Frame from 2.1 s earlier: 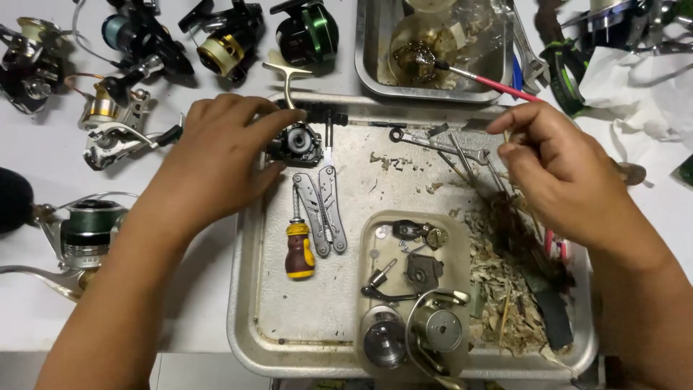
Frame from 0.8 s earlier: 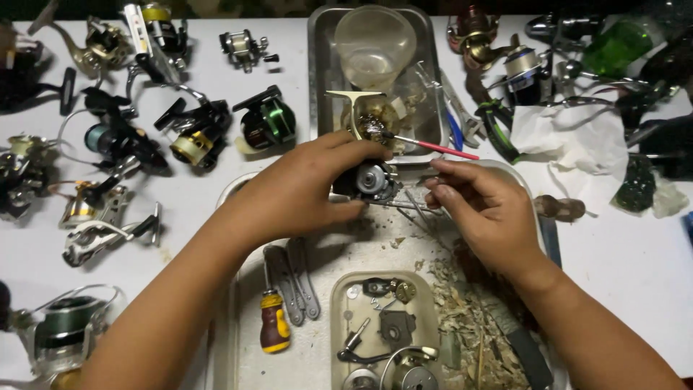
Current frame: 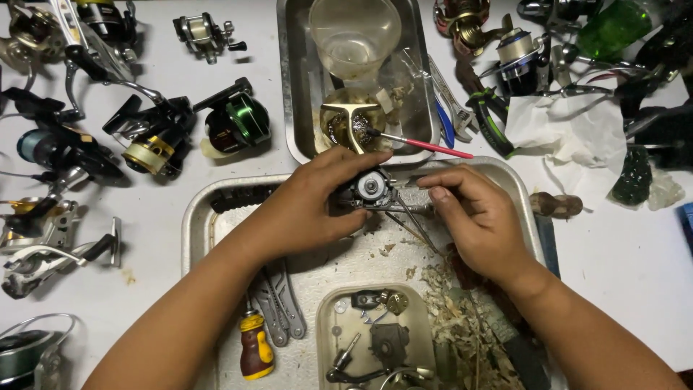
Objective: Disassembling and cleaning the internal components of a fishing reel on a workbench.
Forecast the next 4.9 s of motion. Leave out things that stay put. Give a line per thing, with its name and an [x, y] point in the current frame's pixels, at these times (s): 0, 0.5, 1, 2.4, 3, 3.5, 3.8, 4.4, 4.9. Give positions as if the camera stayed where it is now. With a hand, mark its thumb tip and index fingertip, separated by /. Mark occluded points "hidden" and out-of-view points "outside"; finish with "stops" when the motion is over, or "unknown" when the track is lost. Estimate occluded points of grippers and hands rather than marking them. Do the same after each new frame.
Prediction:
open fishing reel body with gold foot: [369, 184] [368, 182] [353, 171] [401, 213] [399, 219] [399, 221] [399, 220] [394, 220] [395, 181]
small thin metal pin: [420, 187] [408, 198] [364, 247] [353, 255] [353, 255] [353, 255] [353, 255] [353, 255] hidden
left hand: [366, 216]/[388, 151] [369, 220]/[368, 147] [353, 207]/[337, 139] [356, 209]/[356, 208] [357, 215]/[350, 220] [358, 220]/[352, 224] [358, 217]/[356, 216] [351, 203]/[354, 211] [390, 234]/[365, 193]
right hand: [436, 189]/[422, 184] [426, 198]/[423, 190] [369, 255]/[367, 248] [393, 176]/[382, 175] [391, 182]/[383, 187] [391, 183]/[384, 191] [392, 182]/[386, 188] [392, 178]/[384, 182] [429, 152]/[424, 148]

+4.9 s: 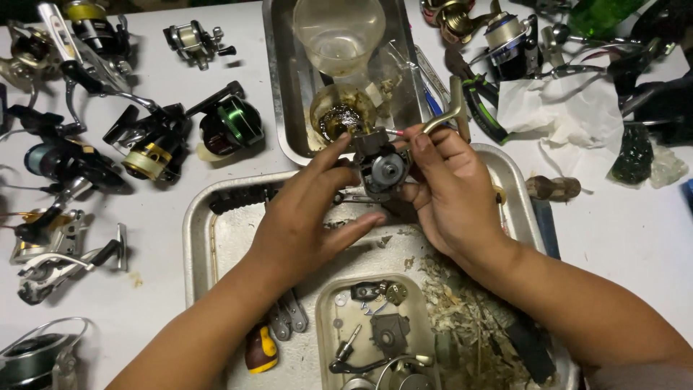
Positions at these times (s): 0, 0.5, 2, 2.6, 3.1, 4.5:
open fishing reel body with gold foot: [386, 169] [362, 178] [392, 242] [391, 243] [392, 243] [352, 172]
left hand: [383, 222]/[356, 182] [369, 213]/[341, 184] [369, 277]/[372, 240] [370, 276]/[370, 243] [370, 276]/[370, 247] [351, 220]/[321, 163]
right hand: [418, 139]/[413, 136] [410, 166]/[398, 150] [406, 197]/[398, 193] [409, 195]/[400, 191] [414, 195]/[399, 183] [408, 116]/[394, 101]

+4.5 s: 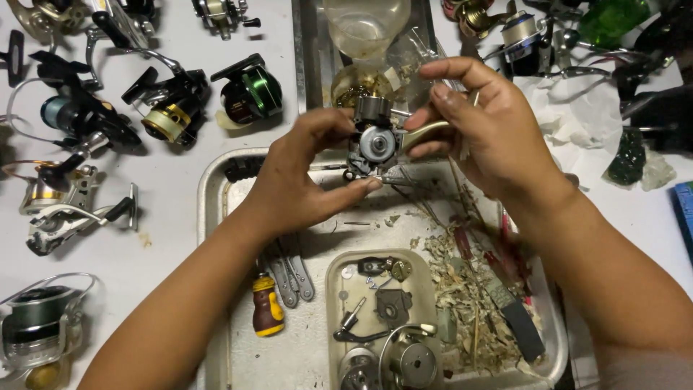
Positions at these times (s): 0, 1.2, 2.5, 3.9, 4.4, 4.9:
open fishing reel body with gold foot: [377, 142] [319, 119] [337, 138] [346, 154] [331, 135] [323, 130]
long steel reel shaft: hidden hidden [476, 114] [499, 85] [431, 134] [373, 166]
left hand: [373, 188]/[350, 129] [318, 113]/[326, 90] [338, 136]/[349, 110] [346, 155]/[364, 124] [352, 161]/[336, 109] [360, 162]/[291, 96]
right hand: [434, 92]/[422, 78] [418, 194]/[415, 176] [462, 159]/[477, 80] [503, 83]/[519, 50] [467, 144]/[440, 123] [377, 180]/[374, 189]

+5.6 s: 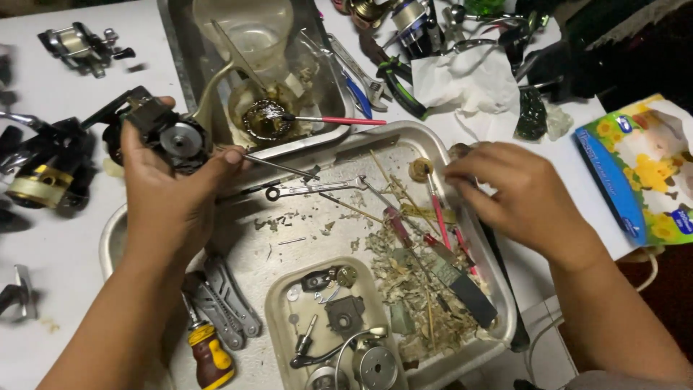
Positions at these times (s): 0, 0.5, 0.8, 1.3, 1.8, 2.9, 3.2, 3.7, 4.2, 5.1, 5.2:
open fishing reel body with gold foot: [180, 138] [265, 99] [255, 109] [255, 116] [255, 116] [264, 122] stops
long steel reel shaft: [277, 166] [347, 136] [336, 142] [336, 149] [333, 147] [336, 159] stops
red-handled grease brush: [439, 214] [433, 204] [457, 210] [460, 163] [467, 137] [385, 119] [415, 136] [419, 143] [423, 140] [387, 122] [385, 127]
left hand: [231, 155]/[134, 115] [314, 119]/[220, 71] [305, 133]/[206, 92] [304, 137]/[206, 94] [301, 135]/[242, 84] [308, 140]/[227, 95] [305, 138]/[220, 90] [302, 138]/[218, 94] [301, 140]/[211, 97] [306, 145]/[221, 99] [305, 141]/[224, 93]
right hand: [452, 185]/[447, 176] [448, 220]/[434, 214] [454, 204]/[452, 195] [440, 170]/[441, 161] [458, 142]/[459, 133] [371, 137]/[368, 120] [397, 152]/[396, 135] [405, 158]/[405, 141] [407, 157]/[405, 138] [367, 137]/[364, 122] [368, 140]/[365, 126]

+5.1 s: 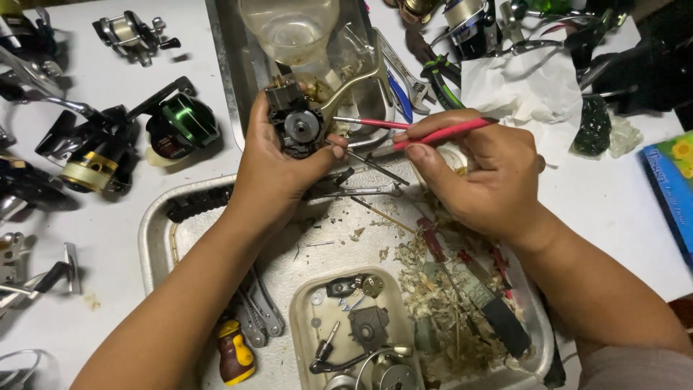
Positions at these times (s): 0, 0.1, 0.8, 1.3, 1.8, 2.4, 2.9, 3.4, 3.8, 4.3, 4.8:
red-handled grease brush: [435, 136] [433, 141] [461, 157] [450, 144] [446, 140] [451, 140] [477, 147] [476, 161] [459, 149] [462, 159] [463, 165]
left hand: [343, 150]/[260, 95] [343, 147]/[263, 89] [334, 149]/[256, 94] [339, 150]/[303, 93] [342, 152]/[305, 93] [341, 151]/[304, 94] [335, 151]/[302, 94] [336, 144]/[297, 88] [342, 145]/[297, 92] [338, 142]/[253, 93] [333, 137]/[253, 91]
right hand: [411, 149]/[409, 133] [412, 153]/[409, 137] [445, 171]/[442, 153] [429, 163]/[426, 144] [423, 154]/[421, 140] [429, 153]/[427, 137] [456, 162]/[455, 146] [457, 173]/[455, 157] [435, 162]/[434, 144] [443, 171]/[442, 157] [443, 178]/[443, 161]

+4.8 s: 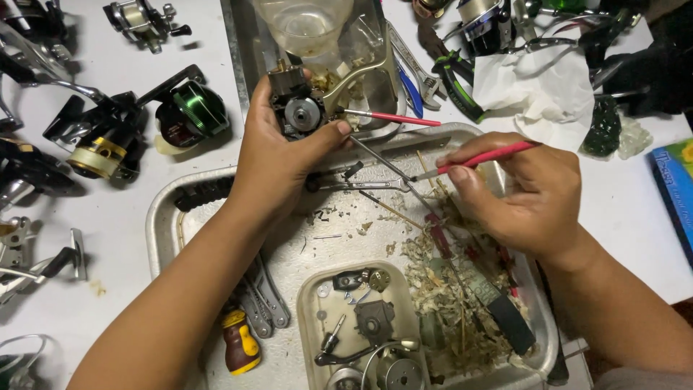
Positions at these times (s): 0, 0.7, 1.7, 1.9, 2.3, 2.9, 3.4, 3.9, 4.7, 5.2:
red-handled grease brush: [476, 159] [481, 160] [441, 142] [453, 139] [458, 135] [452, 145] [455, 142] [469, 146] [461, 171] [470, 175]
left hand: [345, 128]/[264, 80] [349, 129]/[265, 81] [353, 134]/[271, 80] [356, 134]/[268, 82] [354, 133]/[270, 81] [352, 133]/[275, 80] [353, 134]/[277, 80] [350, 134]/[282, 79] [354, 133]/[274, 84] [354, 132]/[273, 85]
right hand: [456, 172]/[456, 156] [454, 173]/[459, 153] [421, 153]/[421, 140] [426, 150]/[429, 134] [433, 145]/[435, 128] [431, 157]/[428, 149] [437, 158]/[434, 142] [449, 160]/[447, 144] [443, 184]/[436, 172] [449, 189]/[446, 174]

